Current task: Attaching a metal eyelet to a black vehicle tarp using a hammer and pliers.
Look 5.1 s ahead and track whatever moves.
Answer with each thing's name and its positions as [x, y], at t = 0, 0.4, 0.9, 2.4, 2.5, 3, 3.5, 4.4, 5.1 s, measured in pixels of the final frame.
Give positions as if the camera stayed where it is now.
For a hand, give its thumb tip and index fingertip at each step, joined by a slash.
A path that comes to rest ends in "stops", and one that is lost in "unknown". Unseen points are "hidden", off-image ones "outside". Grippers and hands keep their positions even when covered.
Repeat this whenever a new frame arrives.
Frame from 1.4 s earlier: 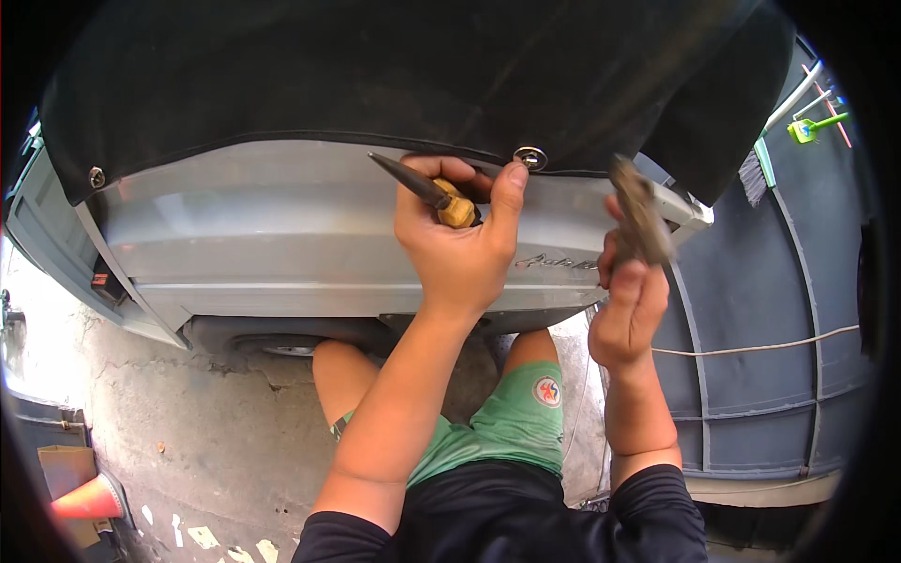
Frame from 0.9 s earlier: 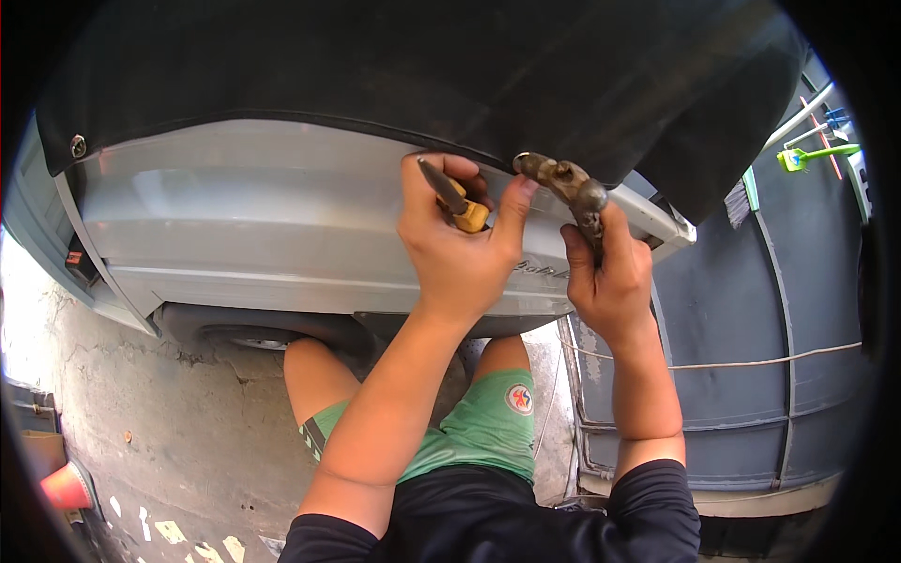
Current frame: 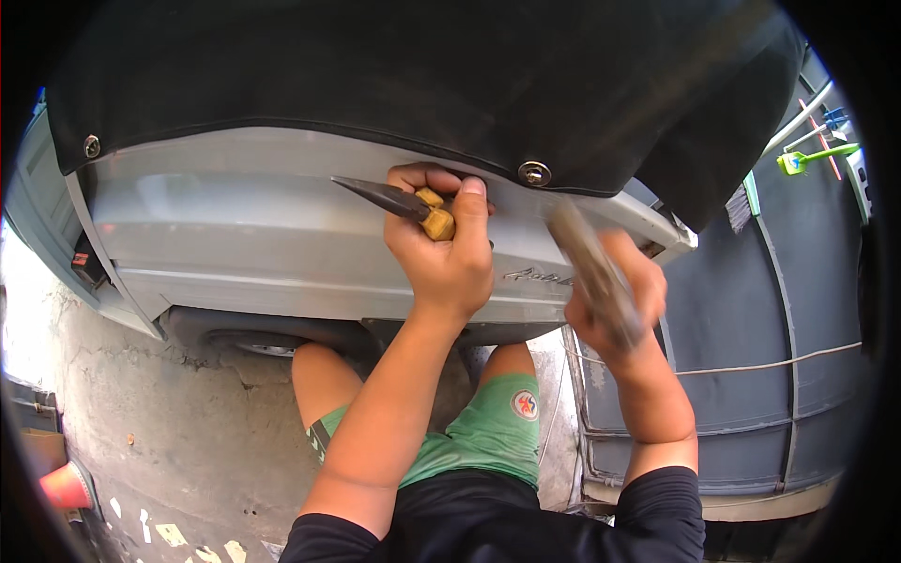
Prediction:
ball-peen hammer: [598, 274] [588, 230] [670, 319] [600, 206] [594, 209] [573, 190] [572, 214] [578, 248] [592, 158]
yellow-handled needle-nose pliers: [408, 207] [412, 194] [423, 196] [420, 223] [422, 199] [414, 193] [414, 204] [426, 218] [400, 113]
black vehicle tarp: [422, 73] [413, 67] [446, 80] [502, 58] [507, 53] [495, 69] [489, 74] [503, 89] [490, 54]
left hand: [474, 171]/[448, 174] [480, 165]/[454, 181] [518, 164]/[456, 171] [463, 160]/[453, 180] [457, 134]/[455, 162] [468, 140]/[445, 166] [475, 149]/[448, 181] [483, 151]/[465, 180] [485, 111]/[449, 134]
right hand: [571, 254]/[581, 223] [564, 238]/[573, 214] [578, 257]/[598, 240] [573, 173]/[533, 185] [570, 176]/[528, 186] [532, 154]/[504, 186] [527, 171]/[524, 183] [536, 208]/[536, 202] [572, 183]/[552, 219]

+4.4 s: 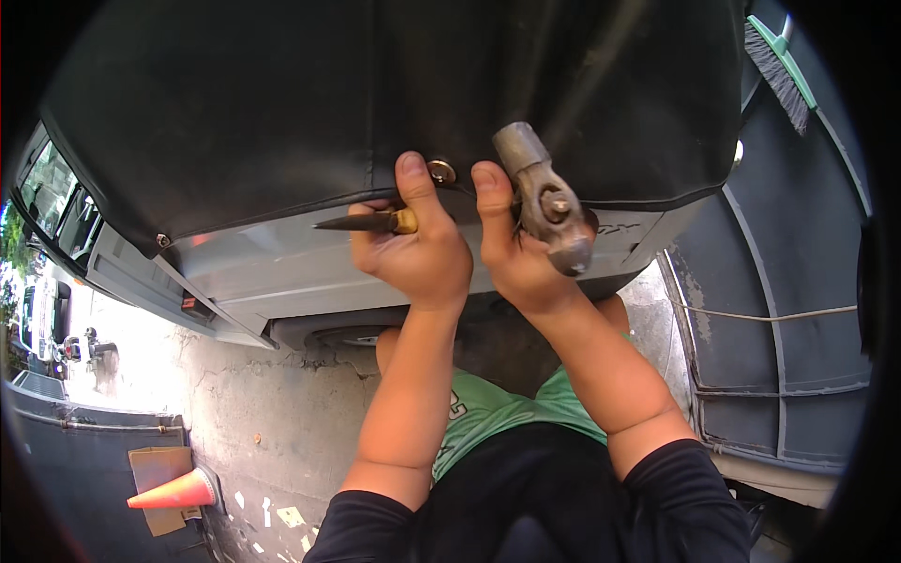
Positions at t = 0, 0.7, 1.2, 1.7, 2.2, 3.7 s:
ball-peen hammer: [546, 204] [535, 105] [463, 151] [450, 128] [440, 127] [566, 79]
yellow-handled needle-nose pliers: [380, 222] [336, 151] [316, 126] [345, 113] [353, 102] [359, 130]
black vehicle tarp: [401, 91] [378, 68] [329, 69] [307, 86] [297, 93] [364, 89]
left hand: [408, 151]/[411, 178] [398, 117]/[388, 145] [356, 106]/[347, 145] [372, 114]/[364, 156] [377, 119]/[368, 150] [360, 103]/[354, 140]
right hand: [479, 180]/[488, 172] [512, 141]/[528, 180] [484, 187]/[478, 139] [490, 159]/[470, 119] [487, 144]/[469, 101] [535, 161]/[554, 67]

